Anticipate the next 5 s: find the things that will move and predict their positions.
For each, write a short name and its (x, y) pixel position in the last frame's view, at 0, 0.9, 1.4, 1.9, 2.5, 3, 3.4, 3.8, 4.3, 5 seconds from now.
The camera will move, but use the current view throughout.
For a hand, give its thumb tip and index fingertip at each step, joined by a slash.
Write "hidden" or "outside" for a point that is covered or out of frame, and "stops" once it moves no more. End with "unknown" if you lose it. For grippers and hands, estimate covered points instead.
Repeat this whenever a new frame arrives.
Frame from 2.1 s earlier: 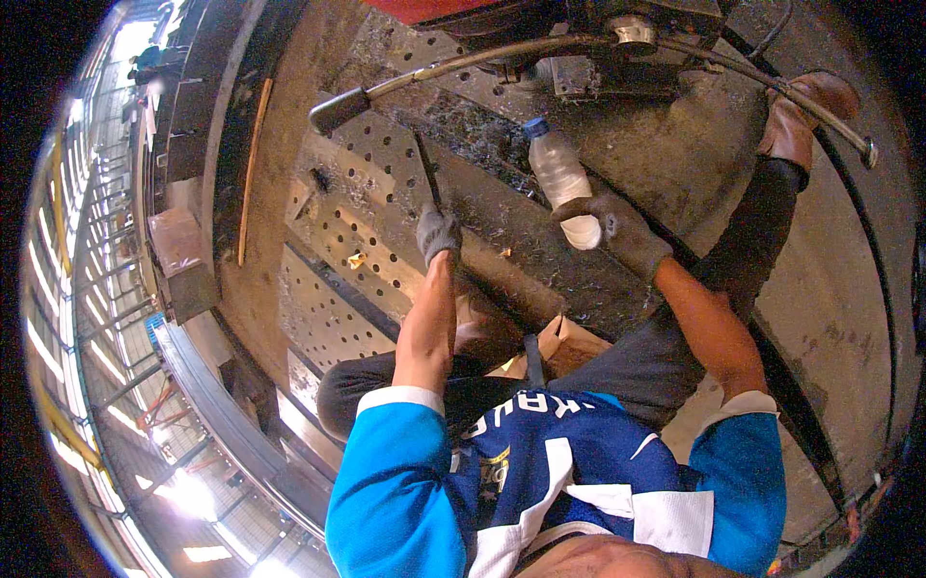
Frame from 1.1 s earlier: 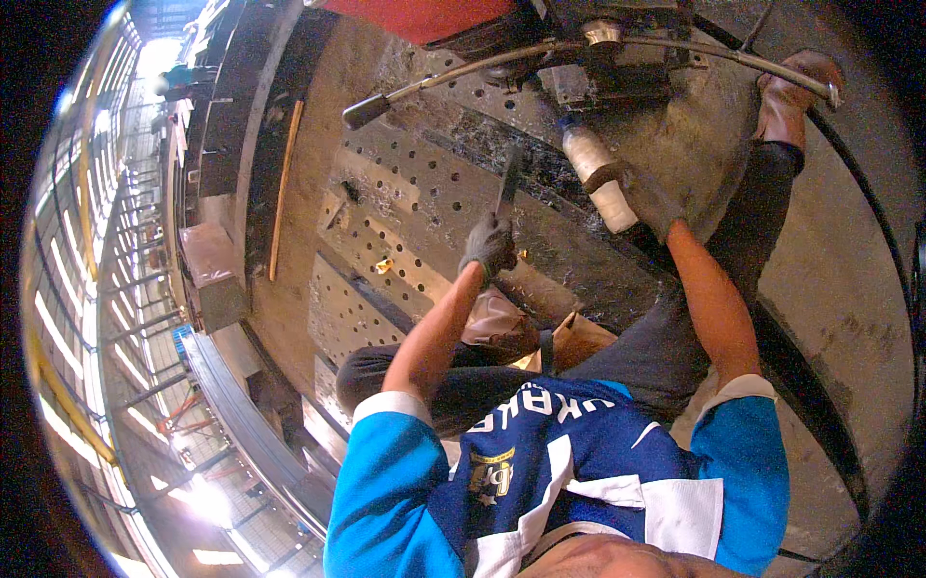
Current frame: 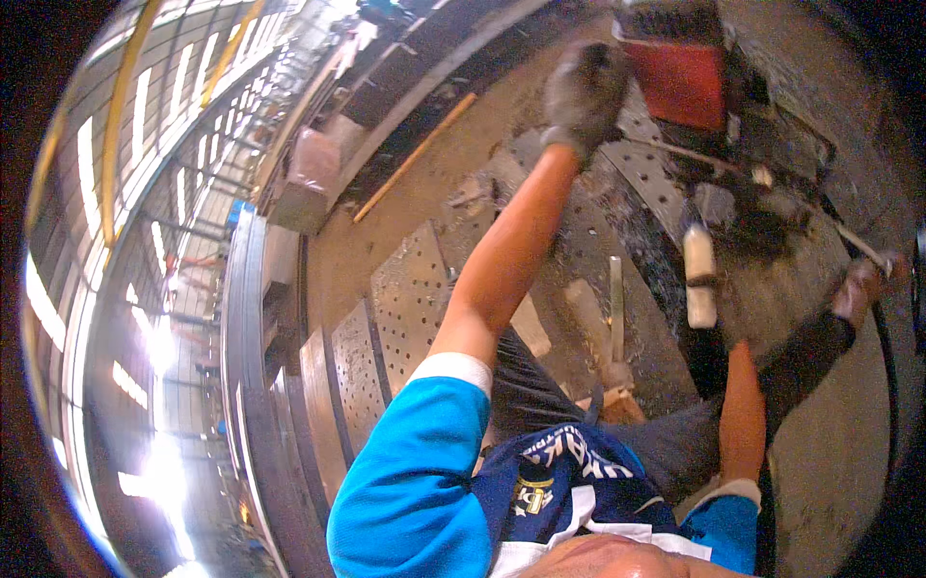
plastic bottle with blue cap: (700, 275) (692, 288) (695, 284) (693, 272) (694, 280) (694, 272) (694, 278) (690, 262) (681, 257) (676, 283)
left hand: (617, 71)/(601, 63) (633, 147)/(619, 148) (637, 147)/(621, 147) (635, 150)/(622, 153) (639, 152)/(626, 163) stops
right hand: (716, 285)/(716, 280) (703, 294)/(696, 289) (705, 292)/(698, 287) (706, 286)/(696, 282) (710, 287)/(700, 281) (706, 286)/(696, 279) (704, 281)/(694, 275) (704, 276)/(696, 270) (695, 263)/(689, 255) (697, 289)/(689, 280)

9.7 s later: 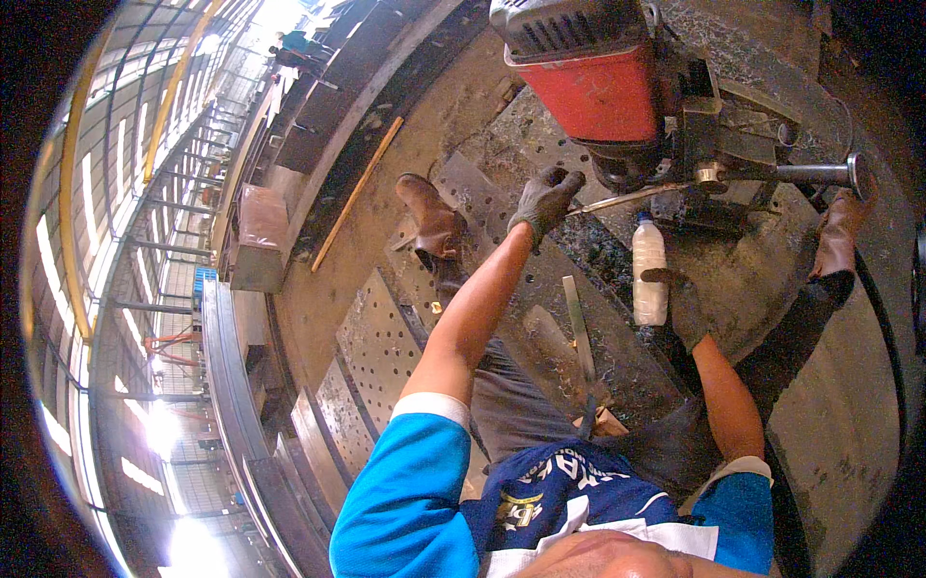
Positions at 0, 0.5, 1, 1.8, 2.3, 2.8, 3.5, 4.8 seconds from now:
plastic bottle with blue cap: (648, 270) (648, 281) (644, 285) (656, 273) (649, 274) (644, 284) (670, 264) (647, 276)
metal drill feed handle: (700, 179) (696, 179) (685, 182) (705, 179) (699, 182) (690, 185) (730, 175) (698, 186)
left hand: (580, 178)/(565, 177) (572, 177)/(566, 181) (567, 187)/(559, 194) (587, 176)/(578, 182) (581, 181)/(572, 185) (581, 182)/(573, 185) (598, 173)/(587, 174) (577, 190)/(569, 195)
right hand: (663, 277)/(649, 278) (662, 277)/(645, 279) (652, 280)/(638, 283) (674, 277)/(662, 273) (660, 281)/(648, 281) (664, 279)/(650, 278) (675, 276)/(669, 271) (658, 283)/(646, 284)

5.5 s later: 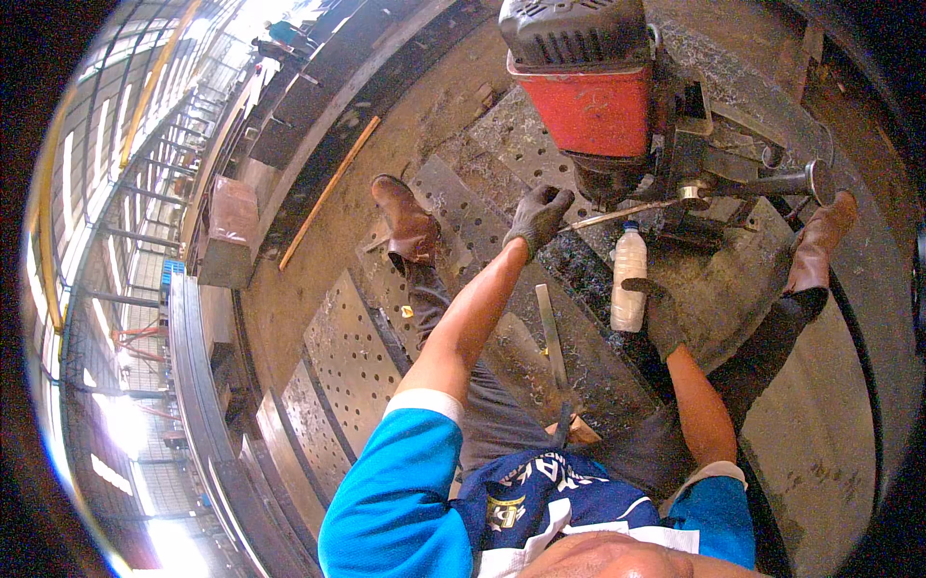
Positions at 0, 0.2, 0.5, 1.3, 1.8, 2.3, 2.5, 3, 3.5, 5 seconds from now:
left hand: (569, 194)/(561, 199) (565, 196)/(557, 200) (550, 199)/(542, 201) (565, 197)/(557, 203) (565, 197)/(558, 202) (565, 201)/(560, 206) (570, 198)/(558, 199) (568, 198)/(560, 199) (569, 200)/(562, 202) (565, 205)/(561, 212)

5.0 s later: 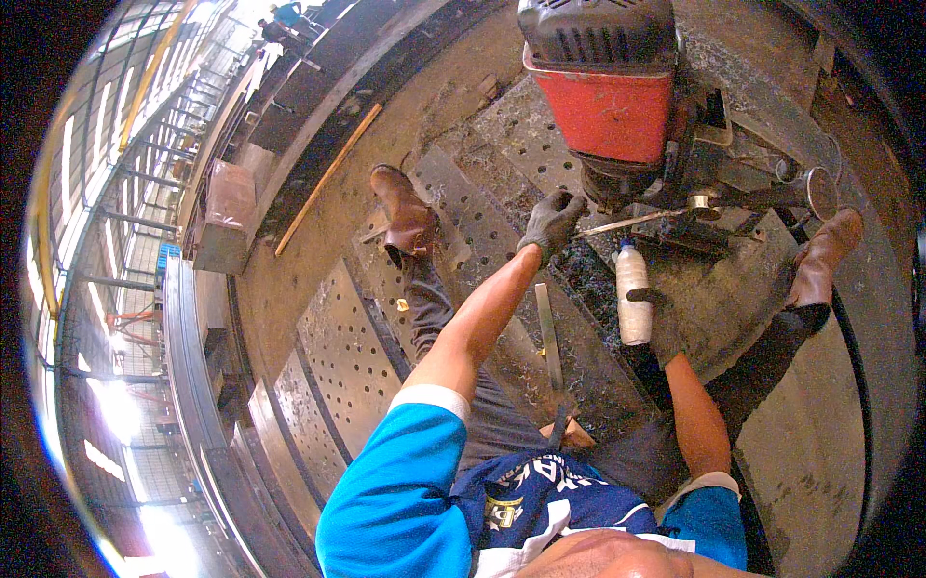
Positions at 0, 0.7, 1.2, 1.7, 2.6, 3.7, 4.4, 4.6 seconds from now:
flat metal strip: (548, 334) (548, 334) (548, 334) (548, 334) (558, 281) (534, 305) (521, 288) (521, 288)
left hand: (581, 197)/(576, 204) (594, 190)/(584, 190) (590, 194)/(582, 197) (569, 237)/(549, 219) (563, 305)/(554, 299) (534, 328)/(527, 331) (582, 228)/(580, 200) (579, 232)/(580, 220)
right hand: (644, 298)/(632, 294) (650, 293)/(639, 292) (649, 298)/(640, 294) (656, 296)/(648, 289) (656, 301)/(651, 290) (655, 293)/(650, 287) stops

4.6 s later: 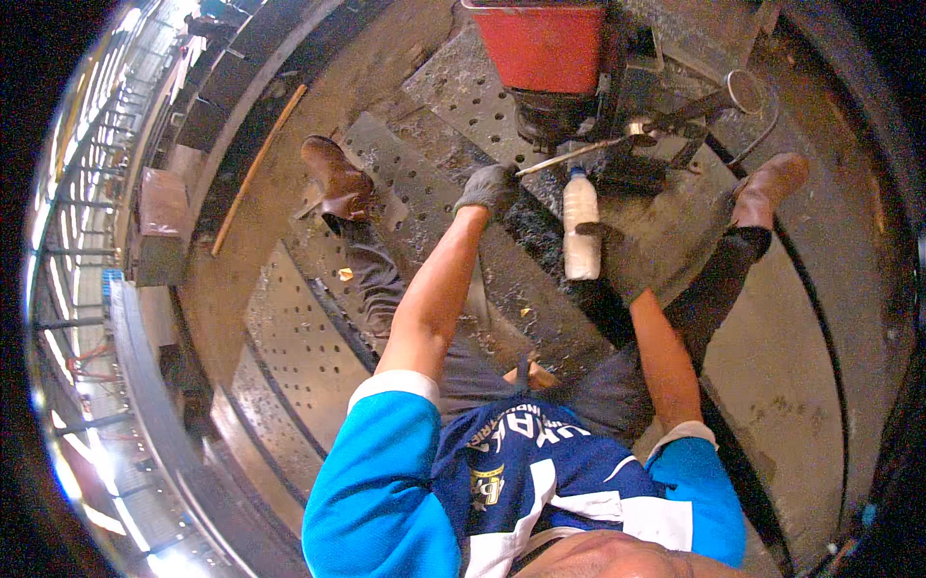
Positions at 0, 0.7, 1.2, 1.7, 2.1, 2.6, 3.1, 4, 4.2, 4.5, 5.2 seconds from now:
plastic bottle with blue cap: (582, 224) (593, 223) (611, 220) (591, 219) (593, 216) (595, 218) (599, 213) (589, 220) stops
metal drill feed handle: (631, 136) (681, 141) (698, 145) (676, 138) (687, 142) (676, 141) (686, 146) stops
left hand: (513, 182)/(512, 171) (541, 189)/(536, 176) (554, 185)/(549, 178) (538, 188)/(533, 182) (552, 186)/(548, 178) (551, 182)/(544, 179) (559, 177)/(552, 179) (550, 199)/(545, 186) (557, 200)/(549, 188) (552, 194)/(545, 182) (560, 194)/(554, 185)
right hand: (598, 231)/(586, 226) (607, 221)/(592, 218) (628, 218)/(616, 216) (602, 211)/(586, 212) (609, 204)/(603, 199) (613, 212)/(595, 212) (622, 208)/(601, 213) (610, 213)/(592, 217) stops

